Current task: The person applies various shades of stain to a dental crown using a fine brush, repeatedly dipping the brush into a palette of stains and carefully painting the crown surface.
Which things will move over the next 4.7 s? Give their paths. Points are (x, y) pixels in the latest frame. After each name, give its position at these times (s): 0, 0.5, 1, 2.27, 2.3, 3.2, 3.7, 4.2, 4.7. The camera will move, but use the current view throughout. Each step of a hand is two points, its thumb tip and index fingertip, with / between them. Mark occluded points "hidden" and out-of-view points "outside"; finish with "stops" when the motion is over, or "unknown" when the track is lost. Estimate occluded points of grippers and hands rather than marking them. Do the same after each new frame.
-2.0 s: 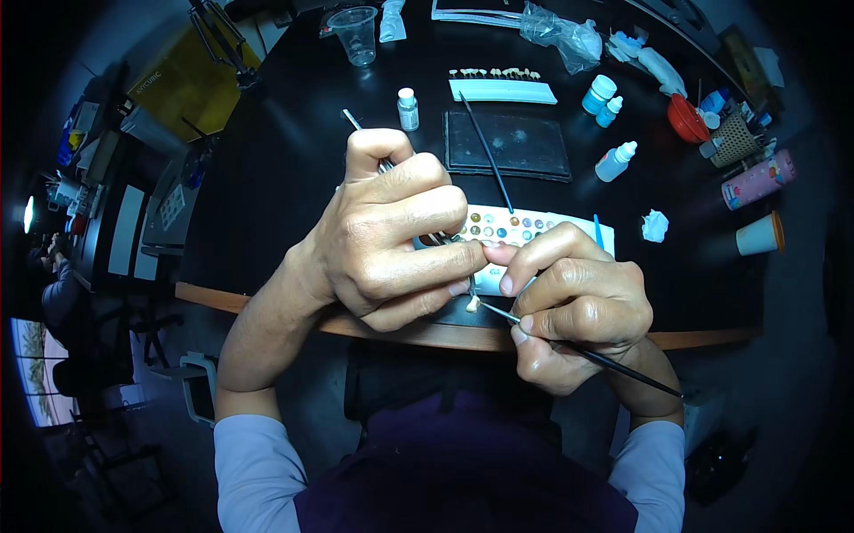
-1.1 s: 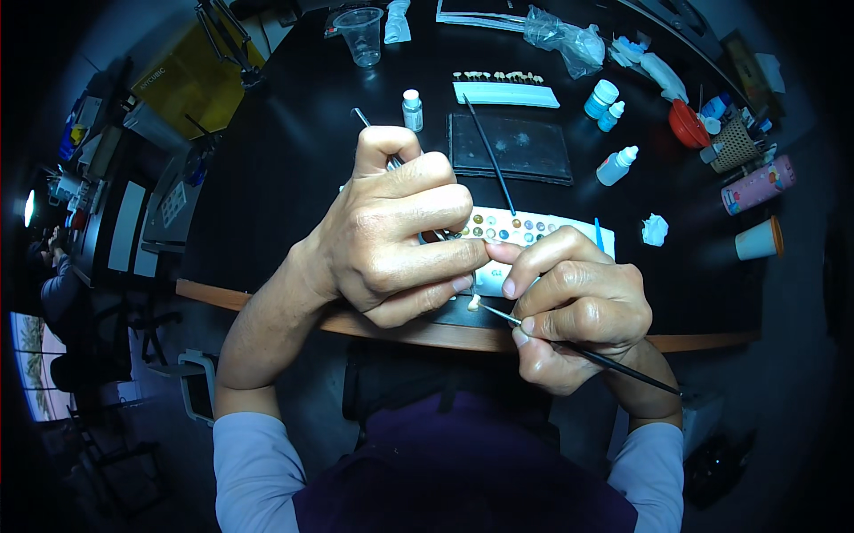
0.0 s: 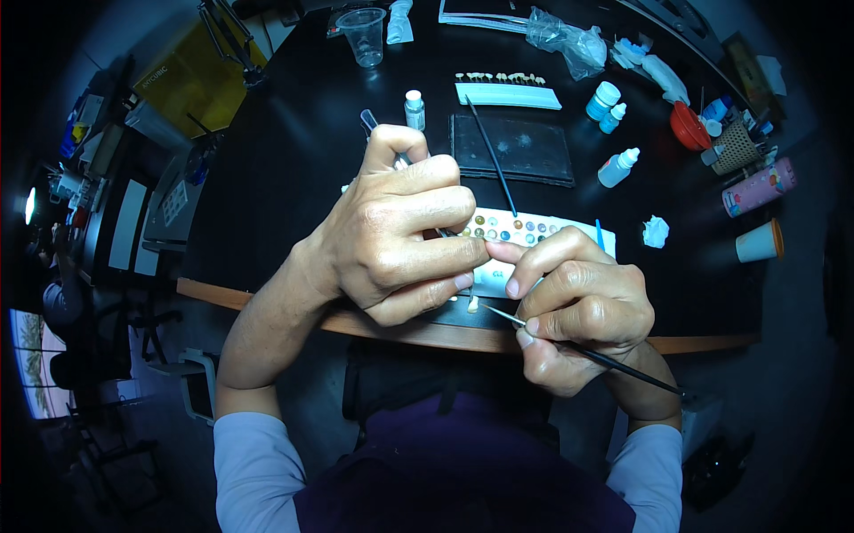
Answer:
left hand: (451, 282)/(473, 244) (456, 276)/(458, 255) (450, 281)/(475, 241) (452, 280)/(481, 245) (452, 281)/(482, 245) (462, 282)/(484, 252) (458, 282)/(483, 251) (457, 284)/(476, 252) (462, 272)/(480, 243)

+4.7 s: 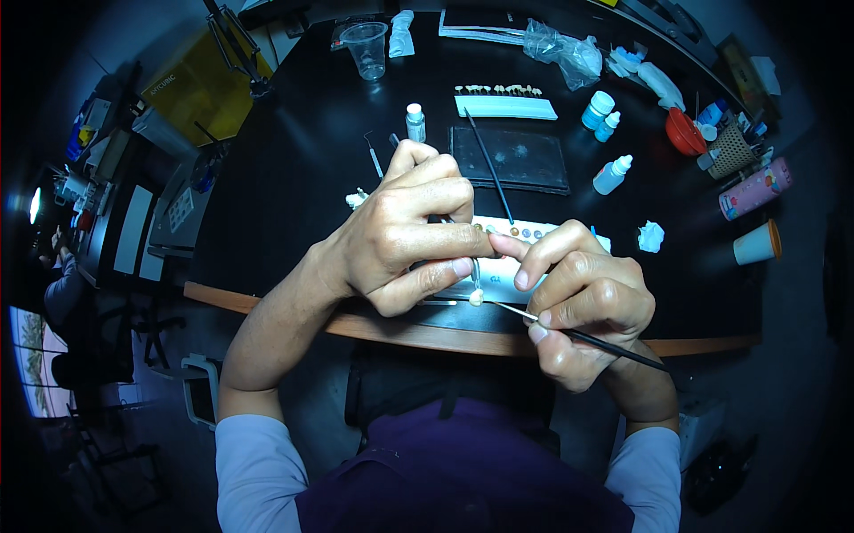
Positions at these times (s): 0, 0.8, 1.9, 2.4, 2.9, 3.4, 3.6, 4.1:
fine black-handled brush: (584, 338) (589, 351) (581, 338) (603, 295) (566, 290) (548, 297) (615, 262) (612, 241)
metal tweezers: (443, 219) (442, 219) (436, 217) (403, 159) (401, 162) (405, 168) (396, 157) (374, 145)
ivory dental crown: (476, 297) (474, 302) (469, 296) (471, 189) (474, 193) (478, 205) (468, 182) (438, 154)
left hand: (461, 276)/(478, 248) (445, 286)/(486, 243) (457, 272)/(473, 250) (446, 171)/(449, 162) (443, 177)/(450, 166) (454, 189)/(452, 182) (444, 168)/(444, 166) (408, 138)/(420, 140)
right hand: (537, 321)/(547, 324) (526, 320)/(536, 328) (531, 318)/(542, 323) (554, 250)/(560, 246) (505, 263)/(510, 250) (502, 272)/(499, 260) (568, 238)/(574, 227) (552, 237)/(550, 234)

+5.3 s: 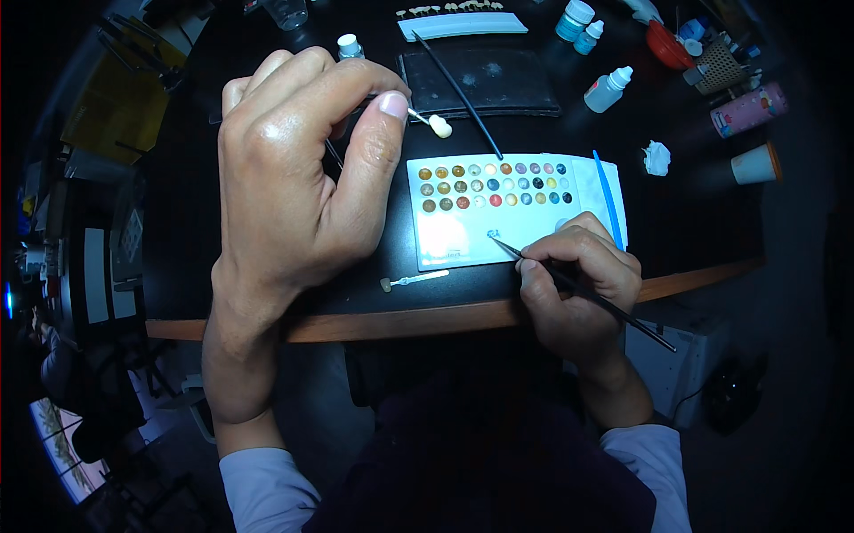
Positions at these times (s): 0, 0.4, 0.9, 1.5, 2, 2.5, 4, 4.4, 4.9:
fine black-handled brush: (582, 290) (581, 288) (650, 251) (657, 206) (648, 228) (645, 237) stops
metal tweezers: (334, 123) (336, 120) (356, 111) (390, 132) (398, 143) (399, 150) stops
ivory dental crown: (440, 127) (443, 122) (473, 146) (491, 199) (490, 219) (487, 229) stops
left hand: (385, 103)/(386, 94) (382, 99)/(385, 93) (433, 123)/(446, 111) (446, 168)/(473, 142) (451, 188)/(469, 163) (452, 198)/(471, 167) (454, 208)/(471, 173) (455, 209)/(470, 171) (449, 203)/(466, 170)
right hand: (529, 262)/(530, 257) (529, 259)/(530, 256) (606, 255)/(617, 236) (602, 206)/(599, 201) (579, 224)/(580, 222) (569, 233)/(575, 229) (571, 244)/(573, 236) (571, 244)/(579, 243) (574, 244)/(585, 248)

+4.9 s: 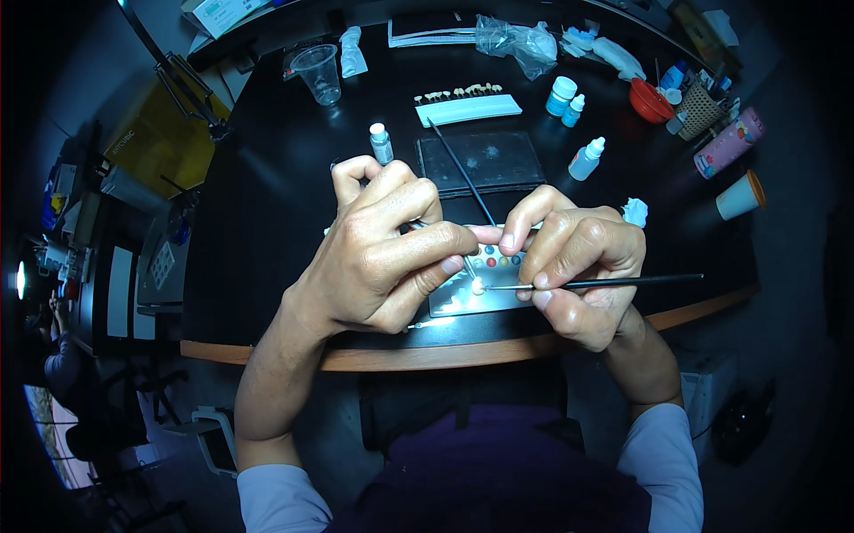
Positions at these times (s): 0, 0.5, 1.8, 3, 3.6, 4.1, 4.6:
left hand: (453, 264)/(466, 240) (455, 269)/(469, 241) (461, 270)/(477, 249) (462, 259)/(470, 251) (458, 271)/(469, 254) (457, 284)/(465, 258) (454, 284)/(466, 253)

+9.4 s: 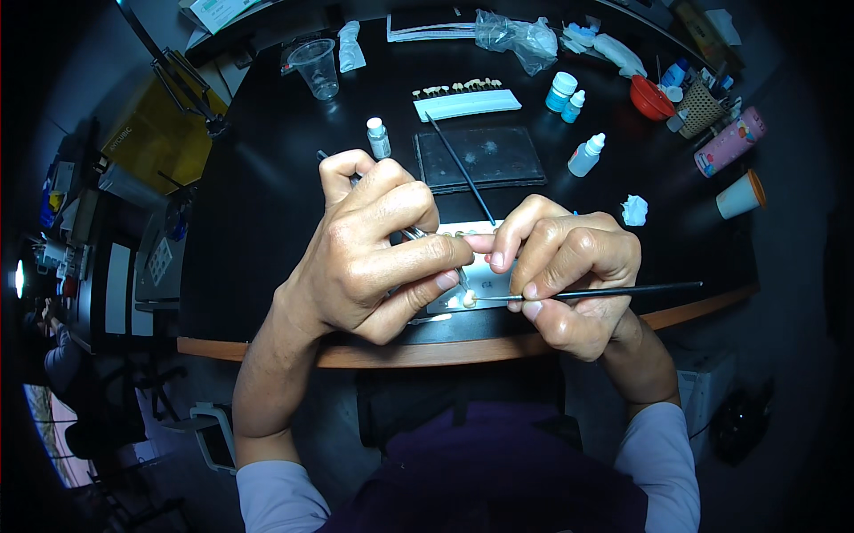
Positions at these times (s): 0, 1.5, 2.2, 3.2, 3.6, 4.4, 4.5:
ivory dental crown: (468, 298) (466, 293) (464, 278) (474, 301) stops
left hand: (452, 278)/(469, 251) (449, 271)/(460, 249) (451, 253)/(464, 247) (447, 284)/(460, 251) unknown

